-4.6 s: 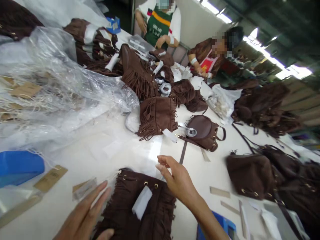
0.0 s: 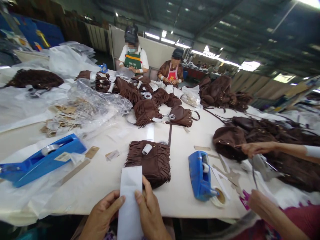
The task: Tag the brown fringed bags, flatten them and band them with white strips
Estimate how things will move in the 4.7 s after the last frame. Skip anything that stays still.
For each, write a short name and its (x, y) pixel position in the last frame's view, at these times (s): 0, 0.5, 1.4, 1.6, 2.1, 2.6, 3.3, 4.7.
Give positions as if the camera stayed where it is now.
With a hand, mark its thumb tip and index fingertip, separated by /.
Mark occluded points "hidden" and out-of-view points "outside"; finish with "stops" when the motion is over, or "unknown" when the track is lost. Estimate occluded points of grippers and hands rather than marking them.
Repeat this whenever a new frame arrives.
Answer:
folded white paper sheet: (131, 200) (134, 202) (154, 230) (159, 222) (136, 219) (143, 211) (151, 191) (158, 187)
left hand: (126, 196)/(130, 190) (129, 207)/(132, 196) (142, 211)/(145, 203) (140, 190)/(144, 174) (155, 179)/(175, 173) (171, 176)/(168, 176) (157, 181)/(159, 164) (141, 192)/(152, 179)
right hand: (137, 192)/(139, 176) (143, 208)/(139, 205) unknown

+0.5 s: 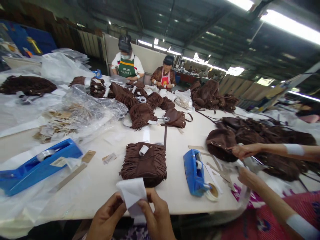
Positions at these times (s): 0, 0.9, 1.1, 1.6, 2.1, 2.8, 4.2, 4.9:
folded white paper sheet: (134, 197) (152, 222) (158, 216) (135, 215) (141, 209) (148, 189) (155, 185) (154, 185)
left hand: (129, 201)/(131, 193) (141, 206)/(144, 199) (139, 187)/(142, 172) (152, 176)/(171, 170) (167, 173)/(164, 173) (154, 178)/(155, 163) (140, 191)/(150, 178) (140, 187)/(149, 179)

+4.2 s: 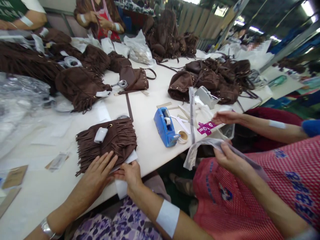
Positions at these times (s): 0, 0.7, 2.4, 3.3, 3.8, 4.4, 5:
left hand: (112, 174)/(118, 158) (110, 171)/(118, 159) (108, 164)/(120, 154) (114, 167)/(119, 163) stops
right hand: (121, 165)/(122, 159) (119, 163)/(120, 166) (144, 138)/(136, 137) (129, 133)/(136, 135) unknown

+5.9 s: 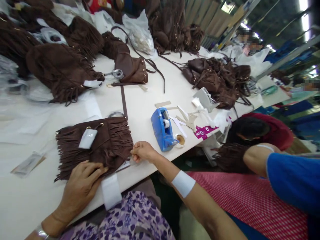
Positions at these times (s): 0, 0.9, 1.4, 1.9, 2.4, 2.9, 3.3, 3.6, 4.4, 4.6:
right hand: (132, 152)/(134, 152) (134, 155)/(129, 158) unknown

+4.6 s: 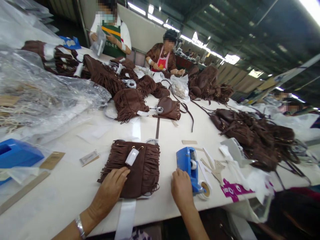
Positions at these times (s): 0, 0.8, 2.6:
brown fringed bag: (132, 168) (133, 170) (135, 144)
right hand: (174, 176)/(171, 175) (148, 162)/(148, 151) (147, 135)/(145, 138)

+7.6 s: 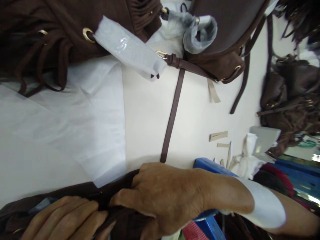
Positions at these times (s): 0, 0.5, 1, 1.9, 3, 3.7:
brown fringed bag: (95, 213) (98, 208) (92, 231) outside outside outside
right hand: (141, 235)/(119, 203) (141, 239)/(134, 236) outside/(115, 210) outside outside (135, 222)/(123, 199)

